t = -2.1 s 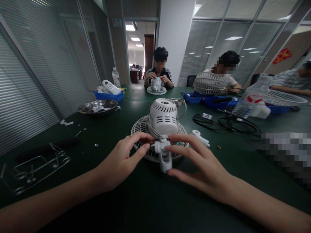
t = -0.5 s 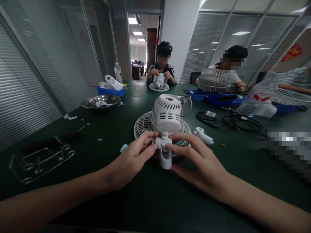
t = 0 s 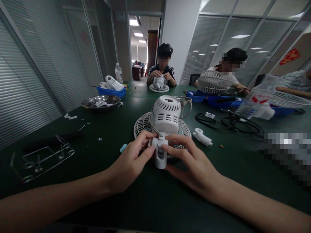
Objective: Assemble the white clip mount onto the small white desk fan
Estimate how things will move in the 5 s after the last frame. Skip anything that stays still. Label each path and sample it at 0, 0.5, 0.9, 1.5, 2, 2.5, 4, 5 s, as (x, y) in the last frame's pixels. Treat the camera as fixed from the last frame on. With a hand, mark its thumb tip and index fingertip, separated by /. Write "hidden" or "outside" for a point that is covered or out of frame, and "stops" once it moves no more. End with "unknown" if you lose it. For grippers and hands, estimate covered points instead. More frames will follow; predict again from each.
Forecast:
small white desk fan: (164, 123) (169, 123) (169, 124) (173, 119) (176, 118) (174, 116) (166, 96) (169, 91)
left hand: (157, 145)/(160, 140) (156, 144)/(160, 142) (156, 143)/(160, 143) (156, 138)/(160, 143) (155, 139)/(159, 142) (154, 139)/(158, 143) (145, 137)/(143, 144) (143, 141)/(144, 146)
right hand: (169, 164)/(164, 149) (170, 165)/(159, 158) (166, 165)/(158, 160) (164, 165)/(158, 161) (167, 168)/(155, 160) (170, 167)/(156, 160) (159, 132)/(155, 125) (157, 109)/(158, 104)

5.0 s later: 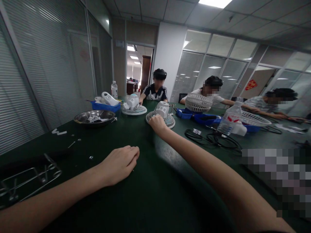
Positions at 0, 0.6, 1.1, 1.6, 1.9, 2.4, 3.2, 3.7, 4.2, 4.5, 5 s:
small white desk fan: (162, 114) (155, 107) (152, 101) stops
small white desk fan with teal blades: (134, 106) (134, 106) (134, 106) (132, 105) (133, 107) (141, 120) (153, 153) (151, 151) (152, 150) stops
round teal dial cap: hidden (129, 95) (129, 95) (129, 95) (129, 95) (129, 95) (157, 126) (152, 121) (153, 121) stops
left hand: (137, 159)/(138, 163) (139, 158)/(138, 161) (140, 162)/(140, 158) (137, 161)/(136, 156) (125, 140)/(123, 138) (120, 143)/(119, 137) (141, 159)/(140, 129) (129, 134)/(131, 130) (130, 132)/(131, 134) (129, 132)/(131, 134) (136, 121)/(133, 111)
right hand: (150, 126)/(151, 121) (154, 116)/(155, 112) (147, 111)/(148, 106) (128, 110)/(130, 107) (134, 114)/(137, 111) (141, 126)/(148, 125) (144, 123)/(156, 122) (143, 117)/(156, 122) (146, 115)/(158, 123) stops

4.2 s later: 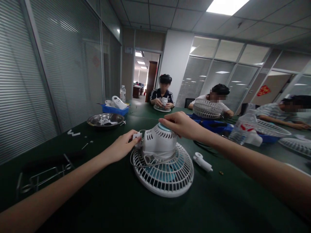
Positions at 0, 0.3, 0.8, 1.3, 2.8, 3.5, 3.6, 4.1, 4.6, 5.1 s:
small white desk fan with teal blades: (162, 155) (161, 154) (161, 154) (165, 161) (165, 162) (173, 165) (173, 167) (172, 160) (168, 150) (168, 151)
white clip mount bracket: (203, 162) (203, 162) (203, 162) (203, 162) (203, 162) (199, 158) (196, 155) (198, 155) (209, 154) (205, 145)
round teal dial cap: (165, 126) (165, 125) (166, 124) (167, 123) (174, 139) stops
left hand: (142, 137)/(142, 139) (141, 137)/(142, 138) (150, 127)/(146, 116) (174, 125)/(171, 125) (172, 124)/(170, 127) (165, 158)/(158, 133) (167, 165)/(158, 134) (171, 183)/(156, 132) (175, 169)/(153, 130) (166, 168)/(154, 131)
right hand: (159, 121)/(171, 130) (160, 120)/(170, 130) (161, 121)/(171, 130) (165, 116)/(173, 127) (192, 159)/(188, 156) (195, 163)/(191, 150) (196, 161)/(190, 152) (197, 145)/(187, 143) (213, 148)/(202, 140) (200, 144)/(198, 137)

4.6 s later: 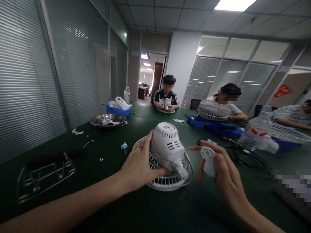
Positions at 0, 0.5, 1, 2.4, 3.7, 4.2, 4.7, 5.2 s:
small white desk fan with teal blades: (165, 153) (165, 154) (160, 152) (157, 152) (158, 152) (159, 151) (160, 154) (162, 154)
white clip mount bracket: (209, 161) (207, 150) (200, 157) (173, 146) hidden (171, 208) (197, 168) (180, 150)
left hand: (170, 174)/(151, 132) (161, 172)/(152, 132) (139, 134)/(144, 134) (148, 155)/(144, 138) (150, 155)/(142, 141) (151, 154)/(144, 138) (144, 149)/(146, 154) (147, 156)/(149, 139)
right hand: (213, 153)/(202, 144) (201, 149)/(200, 140) (190, 159)/(190, 152) (168, 149)/(162, 143) unknown

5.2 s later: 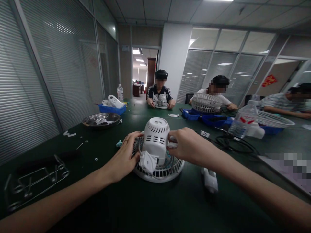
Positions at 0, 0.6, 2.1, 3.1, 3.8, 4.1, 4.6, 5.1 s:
white clip mount bracket: (173, 142) (183, 144) (205, 173) (185, 169) (182, 173) (184, 174) (184, 169) (182, 167)
teal-headed thumb screw: (119, 144) (119, 144) (124, 148) (144, 171) (148, 174) (150, 180) (153, 184) (153, 190)
left hand: (142, 151)/(143, 135) (143, 157)/(151, 134) (126, 145)/(128, 144) (151, 164)/(154, 168) (153, 174)/(165, 160) (153, 172)/(166, 160) (155, 177)/(166, 160) (156, 182)/(168, 170)
right hand: (172, 150)/(172, 148) (173, 150)/(173, 148) (202, 192)/(204, 187) (184, 178)/(176, 162) (181, 185)/(169, 150) (182, 178)/(168, 151) (177, 168)/(171, 151) (177, 166)/(175, 157)

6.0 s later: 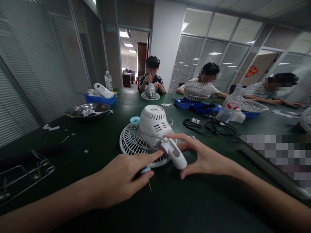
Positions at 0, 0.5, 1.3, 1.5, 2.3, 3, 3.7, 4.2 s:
white clip mount bracket: (175, 154) (173, 151) (173, 155) (169, 157) (159, 161) (166, 158) (167, 161) (167, 157)
teal-headed thumb screw: (146, 172) (145, 169) (147, 168) (144, 155) (138, 163) (146, 156) (147, 159) (147, 150)
left hand: (153, 173)/(163, 150) (151, 170)/(161, 149) (154, 168)/(160, 156) (154, 161)/(153, 159) (153, 164)/(147, 175) (152, 162)/(154, 156) (159, 164)/(151, 162) (153, 151)/(146, 148)
right hand: (181, 179)/(166, 136) (177, 174)/(166, 134) (179, 179)/(165, 139) (176, 180)/(162, 141) (164, 182)/(155, 145) (165, 178)/(161, 144) (169, 186)/(165, 145) (168, 177)/(164, 141)

